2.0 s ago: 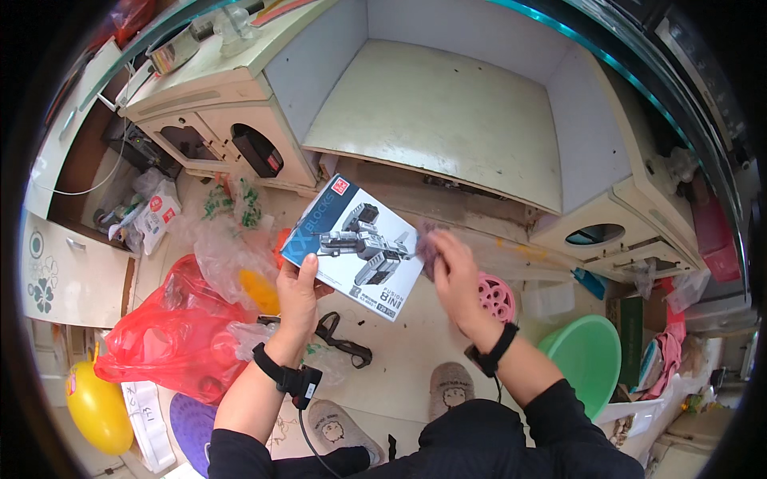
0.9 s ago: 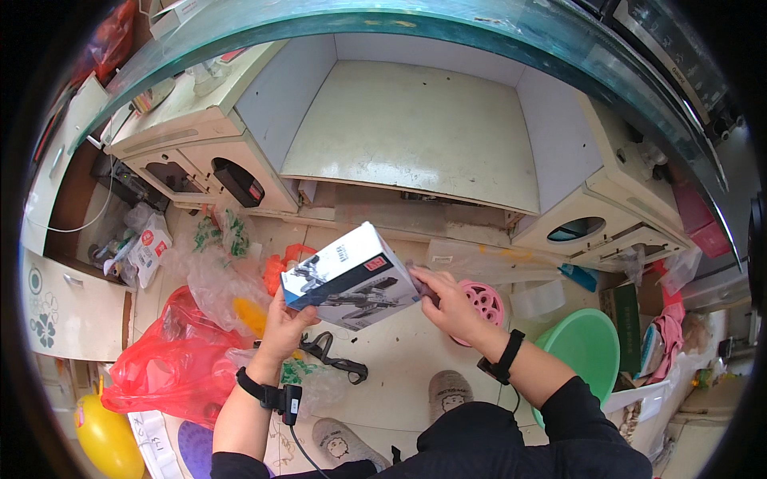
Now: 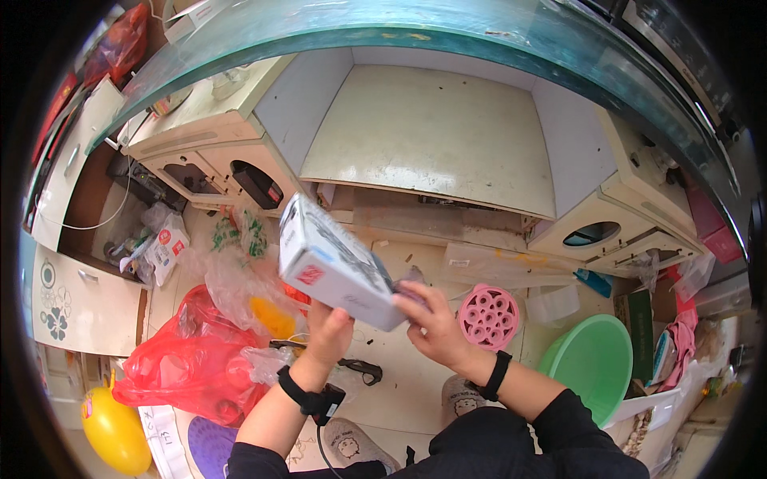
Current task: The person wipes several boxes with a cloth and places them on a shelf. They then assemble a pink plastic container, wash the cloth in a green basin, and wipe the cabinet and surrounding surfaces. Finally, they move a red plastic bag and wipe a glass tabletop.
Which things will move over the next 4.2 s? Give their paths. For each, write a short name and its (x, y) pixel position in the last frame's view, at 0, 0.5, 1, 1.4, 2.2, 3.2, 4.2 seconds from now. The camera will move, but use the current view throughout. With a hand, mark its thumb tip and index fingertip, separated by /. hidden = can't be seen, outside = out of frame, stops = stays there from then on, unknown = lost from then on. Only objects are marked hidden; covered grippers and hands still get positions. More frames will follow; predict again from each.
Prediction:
white and blue toy box: (338, 263) (349, 262) (378, 275) (384, 297) (359, 264) (350, 249) (352, 81)
purple cloth: (411, 291) (382, 310) (374, 281) (410, 234) (412, 248) (443, 236) (460, 120)
left hand: (343, 319)/(336, 267) (343, 291)/(348, 267) (394, 335)/(383, 286) (403, 346)/(386, 297) (373, 319)/(359, 274) (346, 300)/(354, 261) (307, 279)/(317, 261)
right hand: (415, 323)/(397, 299) (392, 335)/(378, 321) (383, 302)/(368, 284) (410, 267)/(400, 249) (420, 281)/(408, 261) (439, 258)/(439, 234) (446, 84)/(445, 114)

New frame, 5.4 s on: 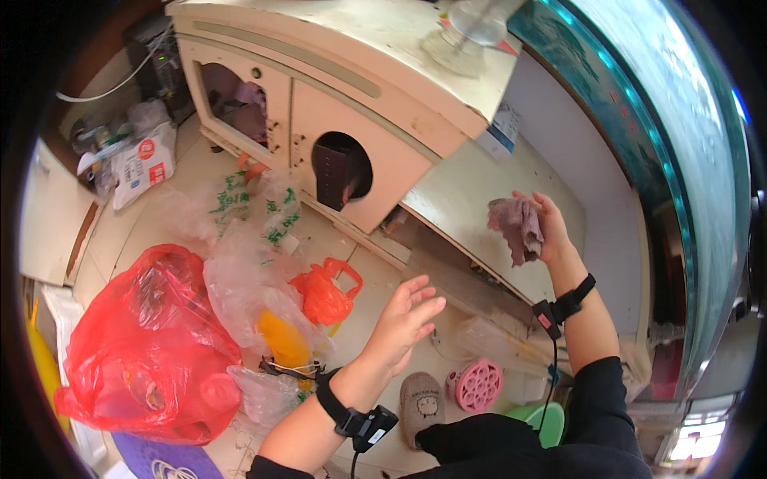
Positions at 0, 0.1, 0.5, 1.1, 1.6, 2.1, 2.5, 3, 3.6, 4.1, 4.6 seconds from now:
large black robot toy box: hidden hidden hidden (490, 283) (494, 296) (476, 311) (446, 308) (452, 307) (457, 306) (450, 311) (446, 312)
purple cloth: (515, 228) (507, 264) (419, 318) (472, 310) (455, 314) (403, 375) (398, 378) (422, 380) (445, 367) (453, 347) (435, 338)
left hand: (441, 300)/(425, 279) (449, 297)/(436, 280) (419, 299)/(414, 295) (481, 294)/(464, 260) (464, 296)/(460, 278) (430, 340)/(422, 349) (421, 345)/(416, 347) (427, 347)/(434, 362) (442, 349)/(430, 339) (442, 359)/(423, 342) (442, 372)/(424, 354)
right hand: (533, 192)/(511, 192) (526, 226)/(499, 220) (478, 305)/(474, 301) (534, 291)/(527, 293) (527, 313)/(525, 313) (504, 360)/(504, 353) (498, 348)/(494, 343) (428, 395)/(427, 369) (452, 376)/(453, 361) (455, 359)/(455, 340) (446, 350)/(442, 336)

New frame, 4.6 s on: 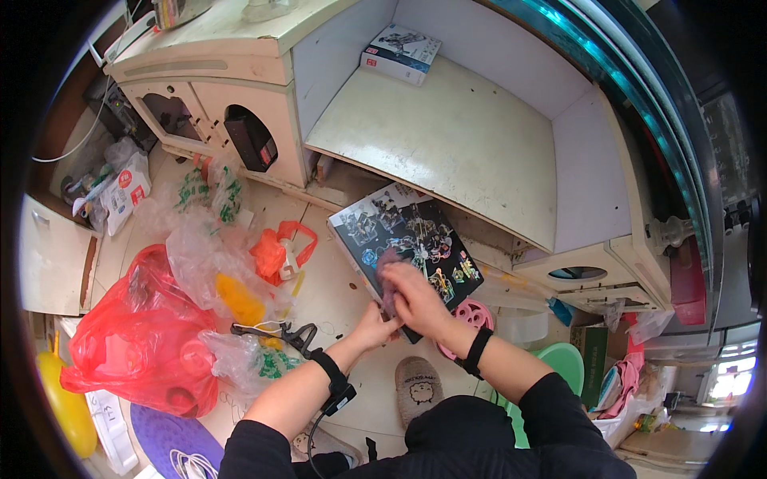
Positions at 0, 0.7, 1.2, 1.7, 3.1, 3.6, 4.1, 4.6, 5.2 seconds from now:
large black robot toy box: (405, 251) (399, 269) (407, 272) (409, 271) (418, 268) (409, 272) (407, 287) (377, 269) (369, 250)
purple cloth: (388, 278) (429, 226) (365, 214) (453, 258) (393, 339) (496, 289) (339, 248) (461, 222) (488, 212)
left hand: (410, 316)/(394, 302) (405, 323)/(387, 314) (406, 329)/(388, 316) (404, 324)/(387, 314) (396, 289)/(413, 312) (389, 293)/(380, 288) (379, 329)/(363, 289) (353, 320)/(334, 284) (337, 313)/(319, 268)
right hand: (405, 290)/(393, 273) (429, 231)/(426, 217) (380, 234)/(369, 218) (463, 260)/(453, 238) (423, 355)/(403, 350) (501, 295)/(499, 276) (361, 282)/(336, 264) (464, 233)/(461, 208) (499, 220)/(495, 188)

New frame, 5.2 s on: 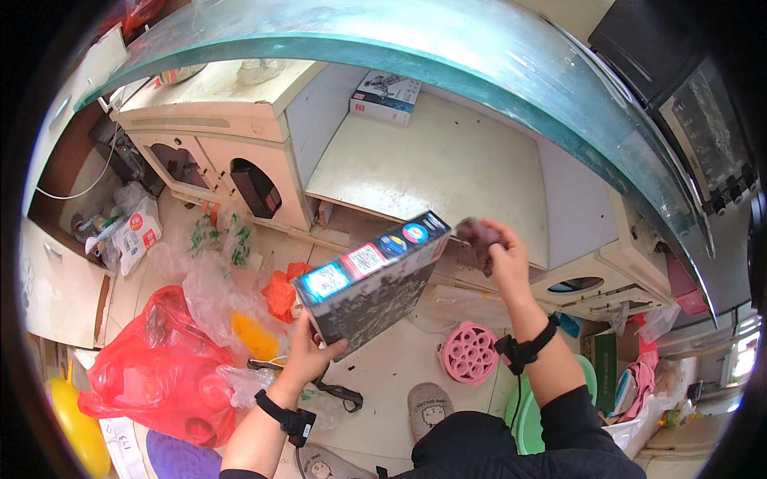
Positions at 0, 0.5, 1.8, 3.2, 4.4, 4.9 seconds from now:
large black robot toy box: (372, 285) (343, 252) (382, 246) (461, 133) stops
purple cloth: (478, 239) (443, 275) (479, 322) (488, 201) (356, 270) (501, 218)
left hand: (346, 344)/(327, 304) (326, 320)/(310, 280) (361, 286)/(372, 274) (390, 306)/(381, 283) (384, 317)/(376, 304) (377, 310)/(372, 301)
right hand: (490, 245)/(482, 216) (445, 286)/(434, 251) (486, 316)/(479, 307) (472, 164)/(483, 142) (382, 255)/(370, 246) (505, 232)/(501, 213)

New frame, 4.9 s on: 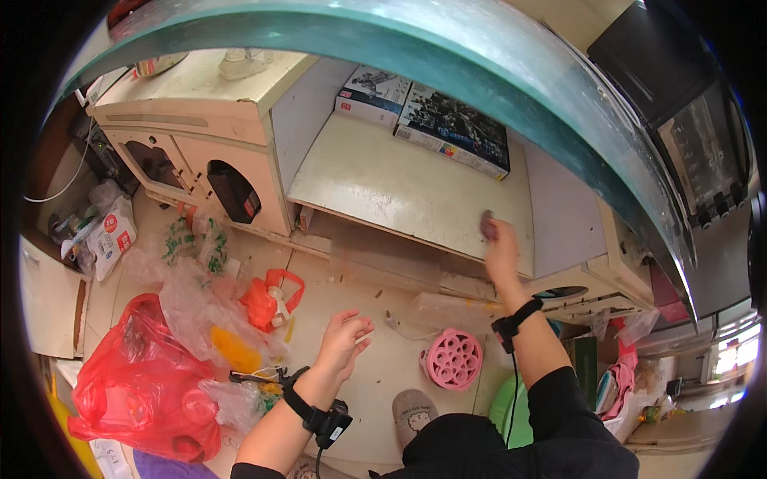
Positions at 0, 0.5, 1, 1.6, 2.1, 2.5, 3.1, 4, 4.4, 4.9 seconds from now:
dark toy box with green vehicle picture: hidden hidden hidden hidden (371, 310) (361, 315) (372, 294) (345, 304) (348, 297) (356, 313)
purple cloth: (488, 225) (440, 290) (388, 243) (382, 235) (435, 353) (429, 297) (336, 308) (381, 290) (394, 285) (387, 276)
left hand: (362, 321)/(355, 310) (333, 314)/(320, 304) (331, 317)/(321, 309) (318, 319)/(308, 310) (326, 315)/(323, 311) (344, 323)/(331, 311) (322, 319)/(334, 305) (305, 310)/(323, 305) (302, 308)/(318, 302) (335, 334)/(321, 315)
right hand: (491, 239)/(488, 220) (439, 269)/(435, 273) (394, 216)/(383, 226) (389, 211)/(384, 217) (427, 323)/(417, 312) (435, 292)/(434, 278) (353, 338)/(333, 321) (399, 316)/(380, 304) (410, 309)/(396, 297) (400, 295)/(378, 261)

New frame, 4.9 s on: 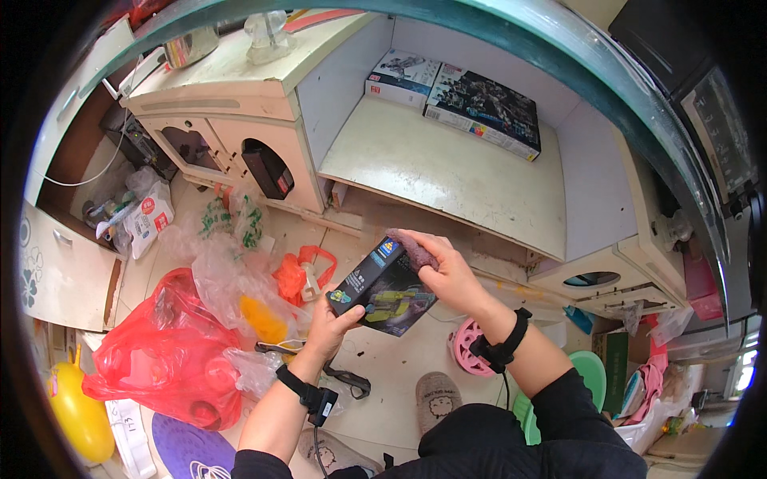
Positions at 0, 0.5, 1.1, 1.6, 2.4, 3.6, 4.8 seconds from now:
dark toy box with green vehicle picture: (383, 287) (378, 280) (378, 268) (375, 264) (377, 291) (387, 295) (416, 74)
purple cloth: (415, 250) (471, 278) (447, 274) (376, 287) (407, 231) (444, 254) (460, 105)
left hand: (361, 306)/(349, 289) (331, 310)/(329, 273) (309, 267)/(354, 253) (352, 276)/(356, 263) (371, 309)/(363, 271) (369, 327)/(351, 265) (385, 290)/(351, 263)
right hand: (426, 270)/(406, 234) (473, 288)/(457, 250) (438, 291)/(429, 267) (387, 321)/(371, 303) (413, 251)/(407, 224) (443, 267)/(440, 240) (448, 72)/(448, 86)

